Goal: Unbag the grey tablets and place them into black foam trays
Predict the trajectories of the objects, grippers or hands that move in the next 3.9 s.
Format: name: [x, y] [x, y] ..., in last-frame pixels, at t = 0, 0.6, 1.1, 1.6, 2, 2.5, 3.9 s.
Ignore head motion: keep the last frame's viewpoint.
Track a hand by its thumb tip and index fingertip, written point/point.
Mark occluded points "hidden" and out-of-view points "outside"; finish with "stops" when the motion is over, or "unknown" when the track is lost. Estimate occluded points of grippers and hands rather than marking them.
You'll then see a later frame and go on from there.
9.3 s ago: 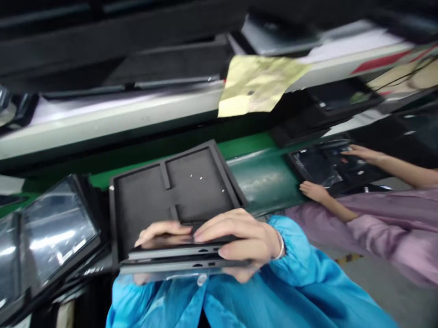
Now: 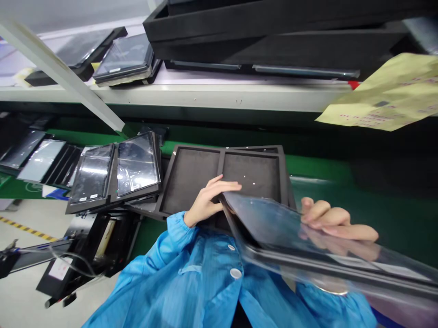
grey tablets in clear plastic: [308, 246] [296, 248] [251, 188] [252, 187] [258, 189] [258, 183] [409, 227]
black foam tray: [222, 182] [222, 182] [222, 182] [222, 182] [222, 182] [222, 182] [382, 217]
left hand: [236, 206]/[240, 199] [237, 198]/[237, 191] [240, 175]/[229, 159] [240, 176]/[233, 164] [243, 178]/[235, 163] [234, 173]/[224, 152] [345, 236]/[357, 223]
right hand: [337, 236]/[325, 238] [316, 233]/[297, 222] [306, 216]/[301, 192] [280, 217]/[289, 198] [294, 232]/[305, 212] [291, 213]/[298, 192] [399, 207]/[385, 197]

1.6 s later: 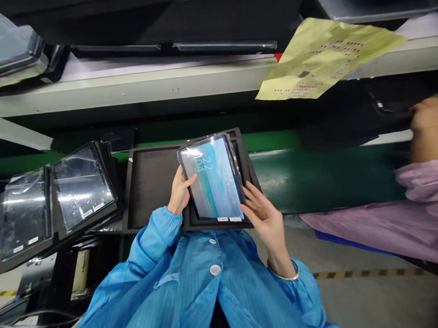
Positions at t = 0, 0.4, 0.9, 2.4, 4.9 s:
grey tablets in clear plastic: [214, 179] [215, 184] [216, 175] [339, 177] [330, 211]
grey tablet in clear plastic: hidden hidden hidden [172, 182] [193, 188]
grey tablet in clear plastic: hidden hidden hidden [223, 171] [254, 207]
black foam tray: [179, 182] [179, 182] [179, 182] [315, 177] [299, 178]
left hand: [200, 172]/[193, 160] [198, 176]/[190, 160] [192, 171]/[177, 151] [296, 200]/[303, 185] [213, 255]/[181, 191]
right hand: [241, 203]/[246, 182] [252, 216]/[253, 199] [249, 197]/[251, 176] [328, 164]/[320, 157] [255, 216]/[262, 206]

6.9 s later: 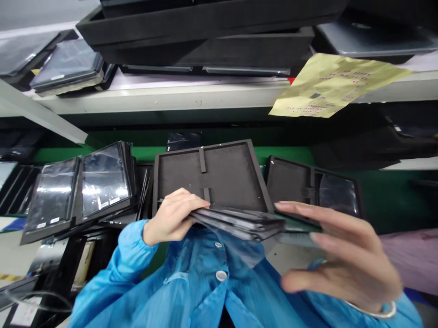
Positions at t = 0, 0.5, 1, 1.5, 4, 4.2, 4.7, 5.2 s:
grey tablet in clear plastic: [229, 216] [206, 219] [203, 212] [194, 213] [214, 212] [208, 209] [209, 205] [165, 193]
grey tablet in clear plastic: [231, 228] [212, 227] [207, 222] [202, 224] [266, 253] [264, 209] [263, 201] [245, 184]
left hand: [196, 214]/[213, 207] [196, 221]/[207, 212] [178, 217]/[177, 204] [181, 217]/[186, 213] [185, 197]/[188, 186] [182, 202]/[179, 184] [185, 198]/[172, 173] [157, 180]/[150, 167]
right hand: [270, 268]/[297, 230] [230, 230]/[225, 233] [238, 227]/[221, 226] [240, 229]/[215, 221] unknown

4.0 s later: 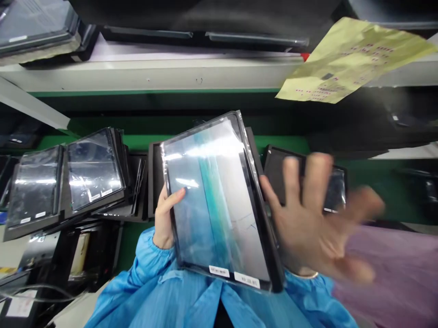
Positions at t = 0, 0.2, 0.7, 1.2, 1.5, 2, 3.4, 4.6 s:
grey tablet in clear plastic: [216, 202] [211, 200] [212, 195] [161, 183] [177, 175] [194, 177] [294, 173] hidden
grey tablet in clear plastic: [268, 241] [269, 199] [269, 190] [245, 173] [225, 169] [252, 173] [340, 184] [340, 184]
grey tablet in clear plastic: hidden hidden hidden hidden hidden hidden [168, 170] [224, 153]
grey tablet in clear plastic: hidden hidden hidden hidden hidden hidden [228, 171] [281, 183]
black foam tray: [156, 180] [156, 180] [156, 180] [156, 180] [156, 180] [235, 170] [330, 158] [330, 158]
left hand: [185, 187]/[187, 175] [183, 193]/[177, 174] [185, 188]/[169, 162] [153, 170]/[144, 156] [166, 178]/[158, 164] [170, 194]/[160, 185] [177, 181]/[169, 162] [230, 192]/[223, 164]

